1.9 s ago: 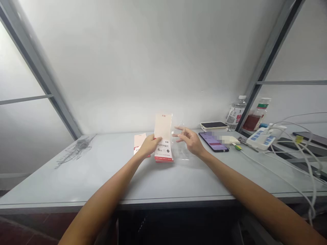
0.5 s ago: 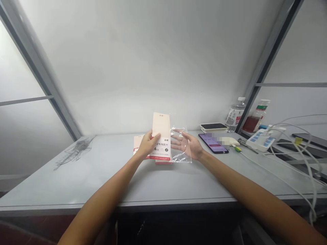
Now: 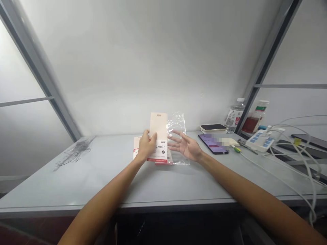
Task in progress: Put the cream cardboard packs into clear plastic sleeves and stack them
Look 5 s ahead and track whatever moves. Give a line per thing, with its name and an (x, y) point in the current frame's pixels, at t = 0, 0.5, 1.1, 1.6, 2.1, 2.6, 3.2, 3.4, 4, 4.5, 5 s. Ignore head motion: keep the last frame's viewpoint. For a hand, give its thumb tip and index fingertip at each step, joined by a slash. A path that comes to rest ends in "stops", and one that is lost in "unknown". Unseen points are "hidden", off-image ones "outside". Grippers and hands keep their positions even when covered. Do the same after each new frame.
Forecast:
cream cardboard pack: (158, 137) (159, 138) (168, 139) (169, 141) (171, 143) (172, 140) (169, 143) (168, 143) (162, 153) stops
clear plastic sleeve: (177, 138) (177, 139) (175, 139) (171, 142) (172, 144) (172, 140) (169, 143) (168, 143) (162, 153) stops
left hand: (157, 133)/(155, 135) (157, 133)/(156, 134) (164, 137)/(168, 136) (167, 143)/(165, 142) (166, 141)/(163, 144) (158, 130)/(162, 136) (166, 139)/(163, 147) (165, 139)/(163, 147) (162, 147)/(153, 153) (146, 149)/(136, 149) (145, 152)/(136, 149)
right hand: (180, 133)/(172, 131) (179, 134)/(172, 132) (177, 134)/(174, 137) (173, 141)/(168, 140) (174, 141)/(168, 141) (173, 141)/(170, 141) (171, 146)/(167, 143) (172, 146)/(166, 143) (173, 146)/(176, 149) (186, 146)/(194, 144) (187, 149)/(193, 148)

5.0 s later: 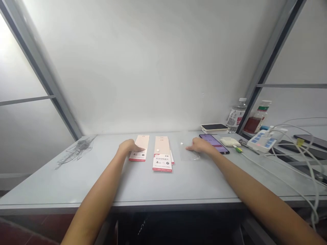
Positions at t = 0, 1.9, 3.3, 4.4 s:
cream cardboard pack: (140, 148) (162, 140) (160, 136) (161, 135)
clear plastic sleeve: (190, 150) (180, 134) (180, 131) (177, 143)
left hand: (144, 151)/(136, 148) (161, 140)/(164, 136) (158, 136)/(157, 127) (160, 133)/(156, 124)
right hand: (187, 148)/(193, 148) (178, 136)/(181, 137) (186, 127)/(181, 120) (176, 133)/(167, 131)

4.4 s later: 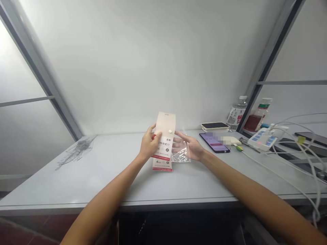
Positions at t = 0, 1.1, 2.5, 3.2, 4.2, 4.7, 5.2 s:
cream cardboard pack: (165, 136) (160, 131) (170, 138) (173, 136) (169, 142) (167, 145) (166, 152)
clear plastic sleeve: (179, 143) (173, 132) (169, 137) (173, 135) (169, 141) (167, 145) (166, 152)
left hand: (162, 133)/(158, 124) (158, 130)/(154, 122) (165, 140)/(161, 139) (164, 135)/(164, 139) (168, 139)/(166, 144) (165, 141)/(157, 148) (159, 145)/(151, 151)
right hand: (178, 133)/(169, 131) (173, 142)/(166, 135) (172, 142)/(167, 141) (173, 139)/(170, 144) (169, 147)/(168, 150) (168, 147)/(168, 146) (174, 145)/(178, 151)

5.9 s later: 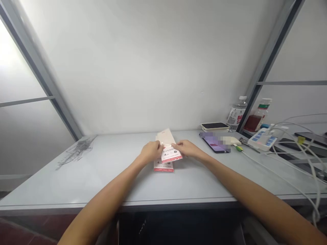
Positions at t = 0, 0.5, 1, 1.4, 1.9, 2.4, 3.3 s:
cream cardboard pack: (169, 145) (172, 146) (172, 144) (172, 144) (173, 141) (172, 143) (173, 137)
clear plastic sleeve: (169, 145) (172, 146) (172, 144) (172, 144) (173, 141) (172, 143) (173, 135)
left hand: (163, 146)/(160, 151) (166, 146)/(164, 153) (166, 143)/(165, 150) (165, 142)/(164, 150) (166, 139)/(167, 147) (167, 141)/(167, 149) (161, 136)/(164, 137)
right hand: (172, 145)/(175, 150) (172, 145)/(172, 150) (171, 143)/(175, 151) (172, 143)/(178, 151) (173, 142)/(175, 150) (172, 144)/(177, 153) (175, 138)/(172, 132)

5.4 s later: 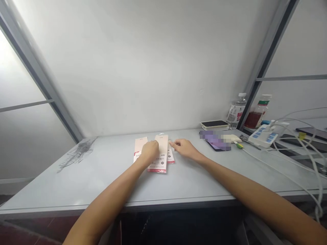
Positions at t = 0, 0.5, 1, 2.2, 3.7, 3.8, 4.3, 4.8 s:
cream cardboard pack: (160, 154) (173, 142) (174, 145) (171, 139) (141, 149) (141, 151) (137, 150) (137, 150)
cream cardboard pack: (170, 154) (170, 154) (170, 154) (170, 154) (170, 154) (170, 154) (163, 149) (169, 138)
clear plastic sleeve: (160, 154) (174, 142) (175, 144) (172, 138) (191, 147) (192, 148) hidden hidden
clear plastic sleeve: (171, 154) (171, 154) (171, 154) (171, 154) (171, 154) (171, 154) (163, 149) (169, 138)
left hand: (159, 149)/(158, 149) (167, 139)/(167, 140) (167, 137)/(169, 141) (160, 136)/(162, 136) (139, 148)/(136, 147) (140, 145)/(137, 146) (166, 151)/(159, 154) (163, 140)/(162, 147)
right hand: (170, 142)/(174, 150) (170, 138)/(170, 145) (171, 141)/(172, 148) (174, 137)/(169, 135) (187, 142)/(191, 138) (187, 142)/(192, 139) (168, 153)/(170, 156) (170, 141)/(170, 141)

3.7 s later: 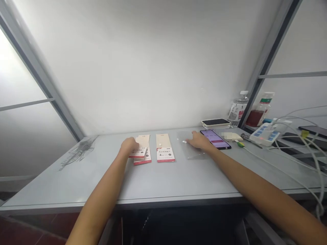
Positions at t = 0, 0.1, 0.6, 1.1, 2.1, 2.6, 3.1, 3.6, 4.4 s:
cream cardboard pack: (165, 148) (165, 148) (161, 146) (167, 136) (167, 137) (165, 136) (170, 130) (168, 135) (141, 143)
clear plastic sleeve: (191, 145) (192, 146) hidden hidden hidden hidden hidden hidden (194, 155)
clear plastic sleeve: (165, 148) (165, 148) (161, 145) (167, 135) (166, 137) (164, 135) (170, 129) (168, 133) (188, 143)
left hand: (139, 146)/(136, 144) (140, 143)/(137, 143) (165, 149)/(159, 151) (163, 138)/(161, 145) (165, 139)/(164, 147) (162, 134)/(163, 137) (160, 134)/(162, 133) (163, 132)/(167, 136) (138, 138)/(136, 135)
right hand: (187, 140)/(191, 136) (187, 140)/(192, 137) (168, 151)/(170, 154) (170, 138)/(170, 139) (170, 142)/(172, 147) (169, 142)/(167, 146) (173, 133)/(170, 134) (172, 134)/(170, 140) (186, 137)/(190, 133)

